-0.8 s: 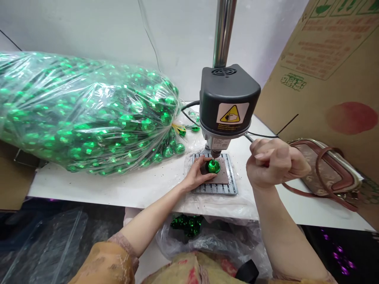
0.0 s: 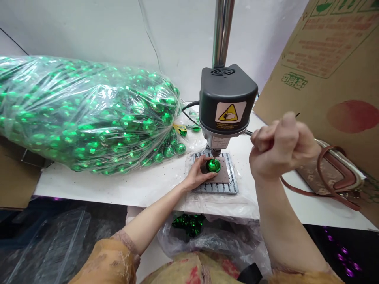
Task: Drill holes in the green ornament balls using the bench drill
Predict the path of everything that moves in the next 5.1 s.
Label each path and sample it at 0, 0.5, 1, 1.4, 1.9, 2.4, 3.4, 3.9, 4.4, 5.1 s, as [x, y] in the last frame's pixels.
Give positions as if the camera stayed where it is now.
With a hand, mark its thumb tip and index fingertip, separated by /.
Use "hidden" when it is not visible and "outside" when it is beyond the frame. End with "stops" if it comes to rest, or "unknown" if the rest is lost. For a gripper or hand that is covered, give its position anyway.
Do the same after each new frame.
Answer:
drill press feed lever: [256, 136] [260, 119] [259, 118] [260, 118] [259, 119] [258, 120] [261, 120] [261, 120] [260, 128] [255, 140]
green ornament ball: [214, 166] [205, 226] hidden hidden hidden hidden hidden hidden hidden hidden
green ornament ball: [181, 149] [181, 149] [181, 149] [181, 149] [178, 135] [183, 141] [204, 164] [212, 166] stops
left hand: [218, 173]/[212, 159] [206, 237]/[212, 222] [183, 167]/[187, 165] [177, 149]/[181, 149] [184, 148]/[187, 149] [188, 143]/[190, 138] [211, 162]/[205, 156] [216, 167]/[209, 158] [218, 172]/[213, 158] [217, 171]/[213, 159]
right hand: [282, 117]/[261, 143] [273, 77]/[262, 107] [274, 79]/[261, 107] [275, 81]/[262, 107] [275, 83]/[262, 109] [276, 81]/[262, 109] [279, 78]/[263, 111] [279, 78]/[263, 109] [281, 94]/[263, 122] [280, 140]/[258, 155]

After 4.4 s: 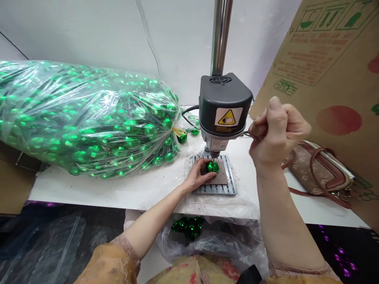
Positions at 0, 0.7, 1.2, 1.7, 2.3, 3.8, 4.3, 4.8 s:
drill press feed lever: [256, 131] [251, 142] [251, 146] [250, 149] [256, 127] stops
green ornament ball: [213, 167] [213, 166] [213, 167] [214, 170] [203, 230] hidden hidden hidden
green ornament ball: [182, 136] [182, 136] [182, 136] [182, 136] [182, 136] [204, 163] [211, 166] [211, 167]
left hand: [217, 174]/[212, 160] [216, 173]/[212, 161] [216, 173]/[212, 161] [216, 173]/[211, 161] [211, 243]/[210, 225] [208, 165]/[205, 154] [216, 173]/[211, 158] [215, 174]/[209, 160]
right hand: [272, 101]/[258, 126] [274, 141]/[254, 156] [268, 150]/[252, 161] [269, 149]/[252, 163] [271, 93]/[258, 118] [273, 96]/[258, 121] [276, 93]/[258, 122] [274, 90]/[257, 119]

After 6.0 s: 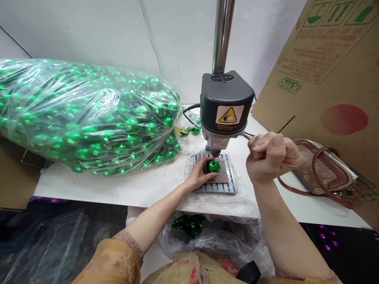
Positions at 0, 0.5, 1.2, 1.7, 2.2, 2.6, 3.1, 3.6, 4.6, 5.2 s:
drill press feed lever: [253, 140] [251, 144] [257, 123] [256, 123] [256, 123] [255, 124] [255, 124] [257, 125] [257, 125] [253, 138]
green ornament ball: [214, 166] [214, 166] [213, 166] [205, 221] hidden hidden hidden hidden hidden hidden
green ornament ball: hidden hidden hidden hidden hidden [192, 139] [193, 135] [203, 158] [213, 167] [213, 167]
left hand: [218, 174]/[213, 159] [218, 174]/[213, 159] [219, 174]/[212, 160] [209, 231]/[215, 218] [177, 165]/[177, 163] [180, 163]/[186, 157] [200, 141]/[201, 136] [205, 160]/[200, 152] [219, 174]/[212, 161] [219, 174]/[212, 161]
right hand: [275, 137]/[255, 152] [272, 149]/[252, 158] [270, 87]/[258, 115] [271, 86]/[259, 112] [270, 88]/[258, 114] [271, 90]/[258, 114] [272, 90]/[259, 115] [275, 91]/[258, 117] [274, 88]/[258, 117] [274, 132]/[255, 150]

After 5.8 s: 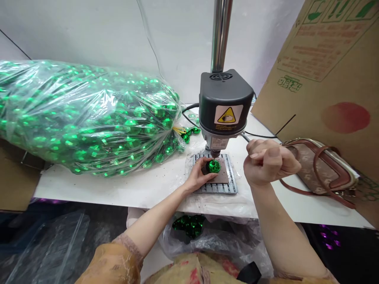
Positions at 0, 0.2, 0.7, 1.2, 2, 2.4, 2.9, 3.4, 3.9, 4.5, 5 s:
drill press feed lever: [252, 144] [252, 145] [254, 137] [257, 125] [256, 127] [257, 127] [257, 128] [257, 134] [254, 142] [252, 145] [258, 131]
green ornament ball: [214, 166] [214, 167] [214, 166] [208, 225] hidden hidden hidden hidden hidden hidden hidden
green ornament ball: [186, 136] [186, 136] [186, 136] [186, 136] [187, 134] [202, 159] [211, 164] stops
left hand: [219, 174]/[212, 160] [219, 174]/[212, 160] [219, 173]/[212, 160] [210, 235]/[216, 225] [194, 141]/[195, 134] [204, 161]/[201, 152] [216, 171]/[211, 156] [218, 174]/[213, 160] [218, 174]/[213, 160] [218, 174]/[212, 160] [217, 172]/[207, 159]
right hand: [270, 148]/[253, 160] [270, 150]/[253, 161] [278, 119]/[259, 142] [273, 90]/[260, 117] [274, 93]/[258, 118] [277, 94]/[258, 118] [275, 94]/[259, 120] [276, 107]/[258, 133] [273, 138]/[255, 154] [267, 151]/[252, 163] [272, 105]/[258, 131]

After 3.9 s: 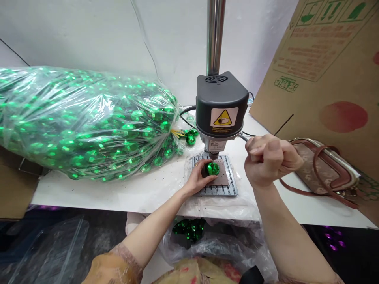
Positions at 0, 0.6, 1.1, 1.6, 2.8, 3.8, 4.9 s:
drill press feed lever: [251, 144] [250, 146] [255, 133] [255, 133] [254, 133] [255, 134] [251, 140]
green ornament ball: [213, 169] [213, 168] [211, 168] [197, 230] hidden hidden hidden
green ornament ball: [190, 138] [190, 138] [190, 138] [190, 138] [195, 150] [209, 166] [212, 169]
left hand: [217, 176]/[212, 162] [217, 176]/[212, 162] [216, 174]/[206, 161] [201, 246]/[209, 233] [199, 149]/[198, 144] [213, 170]/[208, 157] [219, 177]/[212, 161]
right hand: [270, 140]/[253, 156] [265, 152]/[250, 165] [267, 106]/[255, 133] [271, 101]/[255, 124] [271, 103]/[256, 127] [273, 106]/[255, 128] [272, 132]/[254, 152]

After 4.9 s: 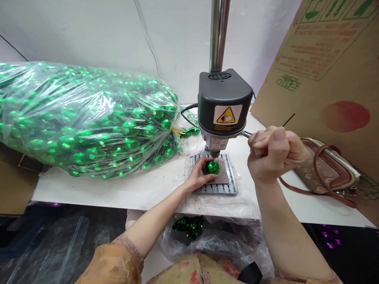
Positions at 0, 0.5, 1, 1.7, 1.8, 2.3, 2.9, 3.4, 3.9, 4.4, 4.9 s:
drill press feed lever: [254, 138] [252, 145] [251, 146] [257, 130] [258, 129] [256, 129] [256, 129] [258, 132] [259, 132] [260, 132] [257, 136]
green ornament ball: [214, 167] [213, 167] [214, 167] [204, 224] [198, 229] hidden hidden hidden hidden hidden hidden
green ornament ball: hidden hidden hidden hidden hidden hidden [187, 147] [198, 162] [207, 161] [212, 168] [213, 167]
left hand: [219, 176]/[213, 160] [219, 175]/[213, 160] [219, 175]/[213, 160] [208, 227]/[211, 217] [199, 245]/[211, 239] unknown
right hand: [276, 130]/[257, 150] [276, 147]/[253, 159] [266, 155]/[251, 166] [275, 95]/[260, 121] [277, 95]/[259, 120] [274, 100]/[257, 124] [275, 101]/[259, 125] [280, 102]/[258, 128] [279, 104]/[258, 128] [279, 105]/[258, 129] [276, 116]/[258, 137]

